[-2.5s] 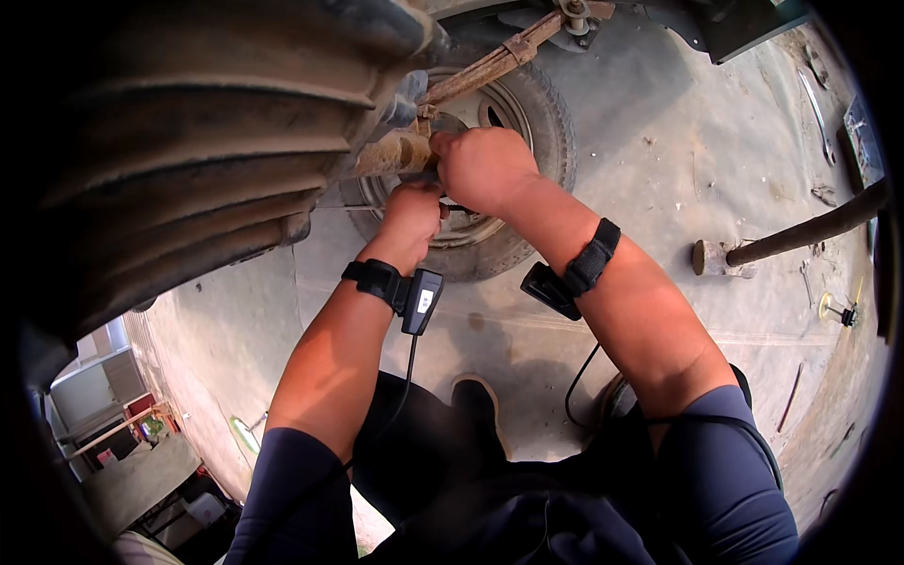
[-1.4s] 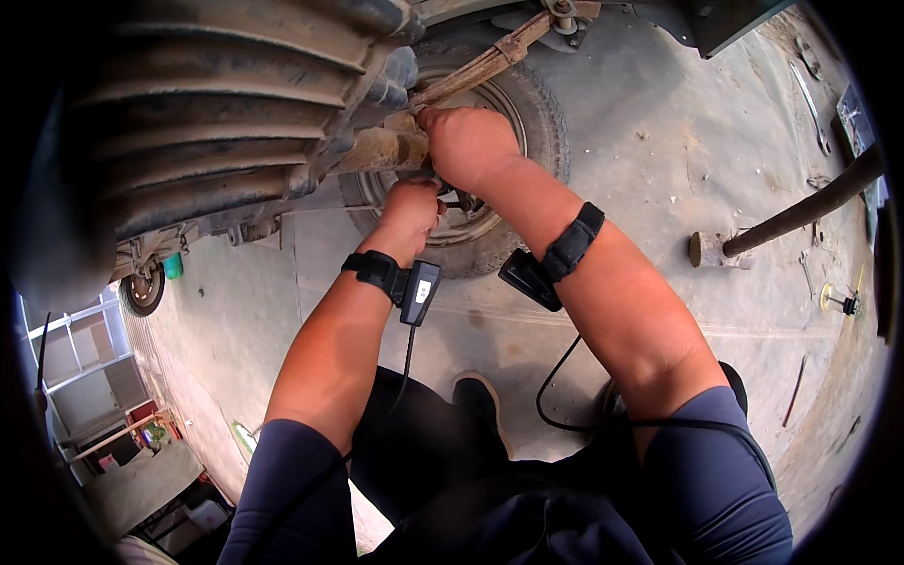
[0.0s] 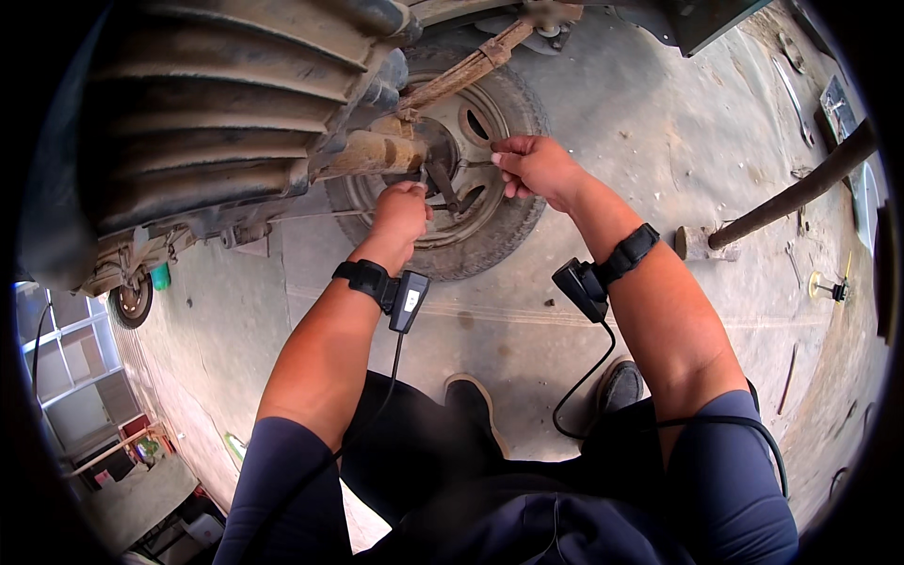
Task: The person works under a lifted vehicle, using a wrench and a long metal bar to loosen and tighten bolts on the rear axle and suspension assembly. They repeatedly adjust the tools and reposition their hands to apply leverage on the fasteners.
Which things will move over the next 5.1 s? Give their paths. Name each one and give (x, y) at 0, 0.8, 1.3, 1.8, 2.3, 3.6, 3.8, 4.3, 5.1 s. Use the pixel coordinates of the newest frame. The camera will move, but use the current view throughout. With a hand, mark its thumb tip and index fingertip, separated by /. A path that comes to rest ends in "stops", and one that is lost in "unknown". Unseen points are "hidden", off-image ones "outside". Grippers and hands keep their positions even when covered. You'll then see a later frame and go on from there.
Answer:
offset ring wrench: (483, 161) (480, 175) (476, 174) (473, 183) (468, 180) (466, 175) stops
right hand: (494, 158)/(490, 155) (502, 194)/(489, 178) (493, 198)/(485, 182) (496, 210)/(484, 189) (498, 215)/(473, 180) (483, 200)/(473, 179) (482, 194)/(472, 175) (475, 199)/(468, 179) (469, 195)/(464, 177)

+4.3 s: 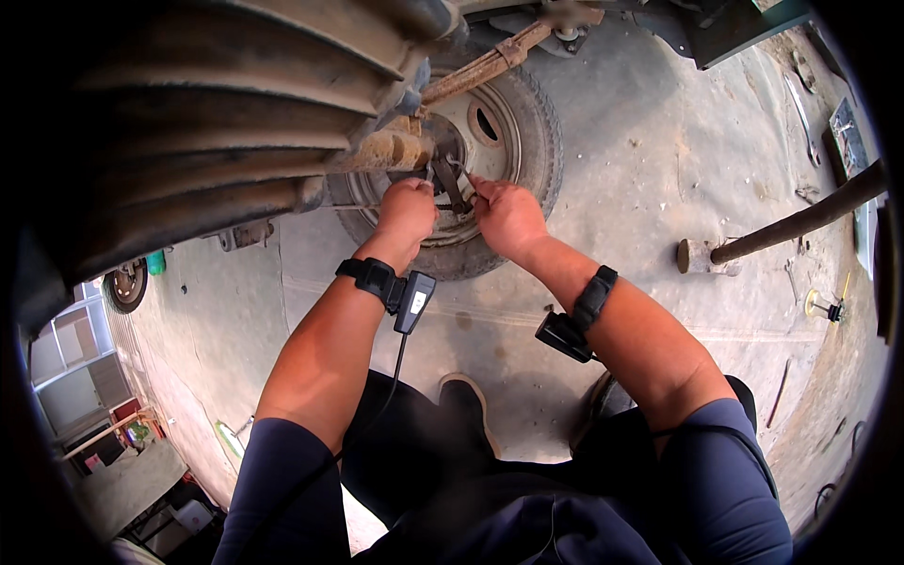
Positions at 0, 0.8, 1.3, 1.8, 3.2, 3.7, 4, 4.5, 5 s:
offset ring wrench: (472, 178) (468, 175) (463, 172) (459, 171) (469, 175) (532, 230) (566, 305) (583, 319) (583, 319)
short open-end wrench: (429, 178) (429, 178) (428, 176) (426, 179) (402, 206) (461, 279) (469, 320) stops
left hand: (431, 182)/(437, 187) (430, 181)/(439, 188) (429, 181)/(438, 193) (425, 181)/(435, 192) (396, 217)/(403, 222) (452, 285)/(452, 281) (458, 302)/(454, 294) (468, 207)/(431, 188) (465, 206)/(430, 178)
right hand: (479, 201)/(472, 179) (473, 196)/(469, 177) (474, 195)/(473, 189) (471, 196)/(470, 192) (465, 186)/(464, 195) (539, 240)/(537, 242) (574, 307)/(573, 296) (560, 266)/(559, 264) (483, 203)/(478, 187)

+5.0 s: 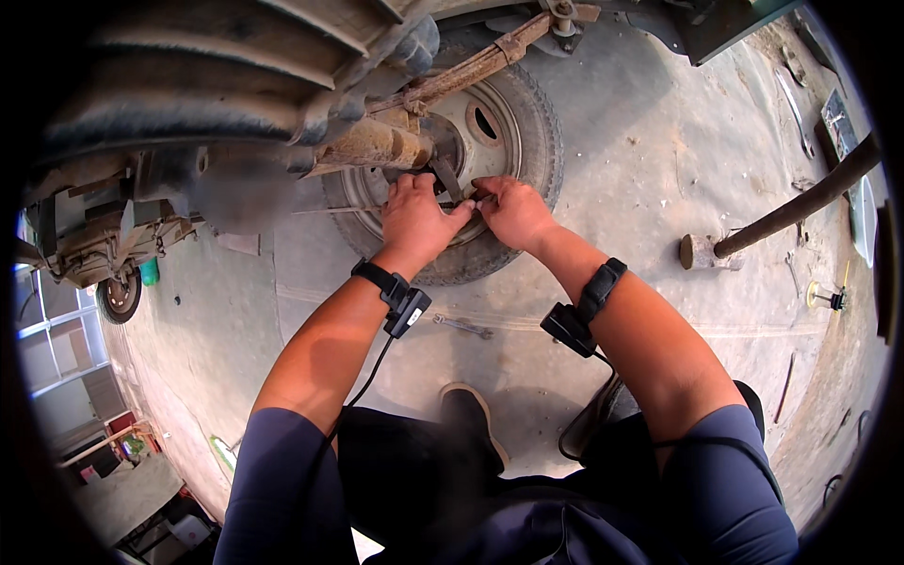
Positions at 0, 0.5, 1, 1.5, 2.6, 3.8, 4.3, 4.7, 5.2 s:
offset ring wrench: (587, 321) (587, 321) (587, 321) (575, 332) (416, 170) (449, 200) (522, 275) (544, 289) (548, 278)
left hand: (466, 206)/(429, 179) (452, 220)/(421, 183) (447, 321)/(438, 311) (476, 337)/(462, 328) (399, 180)/(382, 199) (422, 227)/(416, 252) (492, 265)/(471, 279) (454, 201)/(428, 190) (446, 203)/(432, 202)
right hand: (484, 203)/(478, 188) (485, 196)/(469, 180) (594, 293)/(595, 276) (602, 324)/(599, 321) (562, 160)/(547, 160) (559, 157)/(551, 157) (536, 283)/(531, 283) (564, 288)/(557, 283) (565, 280)/(558, 274)

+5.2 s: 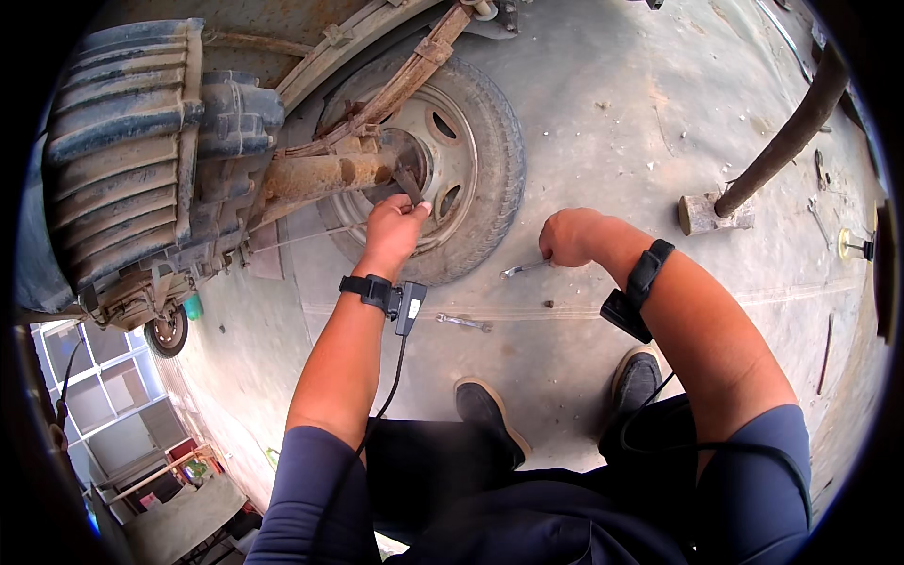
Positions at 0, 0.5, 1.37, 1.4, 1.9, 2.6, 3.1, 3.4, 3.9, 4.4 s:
offset ring wrench: (534, 266) (532, 266) (542, 274) (543, 274) (547, 286) stops
left hand: (425, 207)/(415, 208) (429, 204)/(419, 209) (427, 218)/(411, 199) (427, 218)/(411, 199) (428, 218)/(419, 202) (407, 218)/(406, 209) (408, 218)/(407, 209) (404, 221)/(402, 209) (376, 227)/(375, 212) (388, 226)/(384, 211)
right hand: (557, 265)/(551, 259) (554, 264)/(548, 259) (574, 272)/(565, 271) (575, 273)/(565, 272) (573, 267)/(564, 268) (468, 239)/(470, 243) (457, 229)/(455, 222) (468, 217)/(465, 213) (474, 210)/(474, 207) (477, 209)/(474, 206)

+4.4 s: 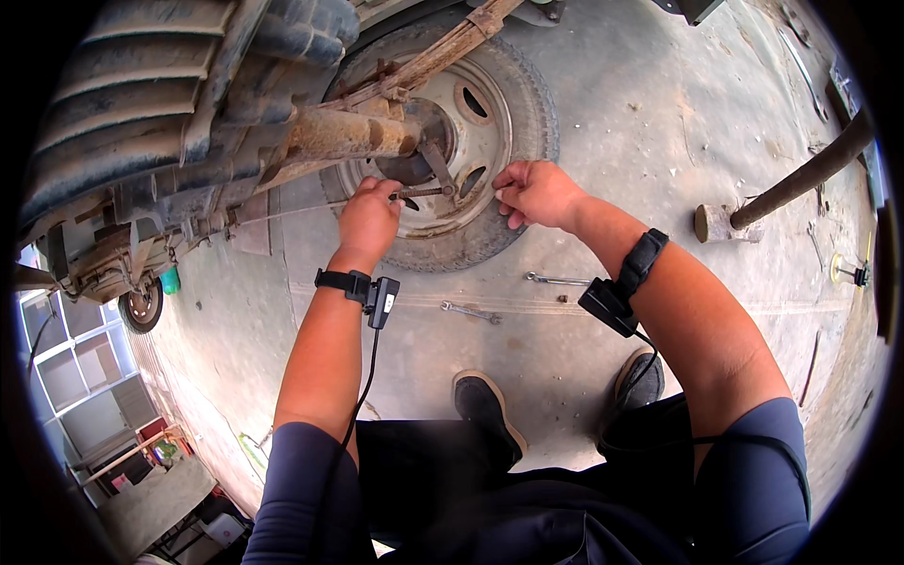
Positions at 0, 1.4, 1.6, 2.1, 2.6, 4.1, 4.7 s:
left hand: (399, 204)/(396, 188) (424, 200)/(423, 192) stops

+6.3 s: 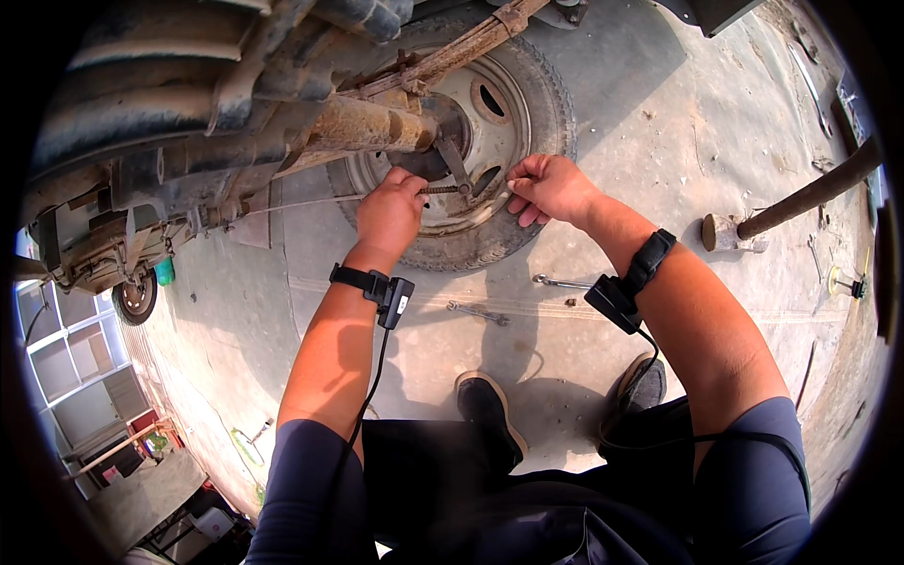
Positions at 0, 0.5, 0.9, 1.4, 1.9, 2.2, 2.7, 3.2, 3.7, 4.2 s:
left hand: (424, 196)/(425, 188) (424, 197)/(425, 188) (417, 199)/(414, 184) (414, 200)/(410, 183) (403, 191)/(398, 169) (419, 189)/(413, 168) (459, 188)/(457, 172) (422, 209)/(417, 197) (447, 253)/(441, 242) (636, 293)/(645, 252)
right hand: (515, 183)/(508, 186) (514, 183)/(509, 187) (514, 183)/(509, 187) (514, 183)/(508, 186) (484, 152)/(480, 130) (689, 172)/(655, 123) (752, 312)/(750, 301) (703, 323)/(703, 312) (745, 301)/(744, 296) (785, 346)/(799, 344)

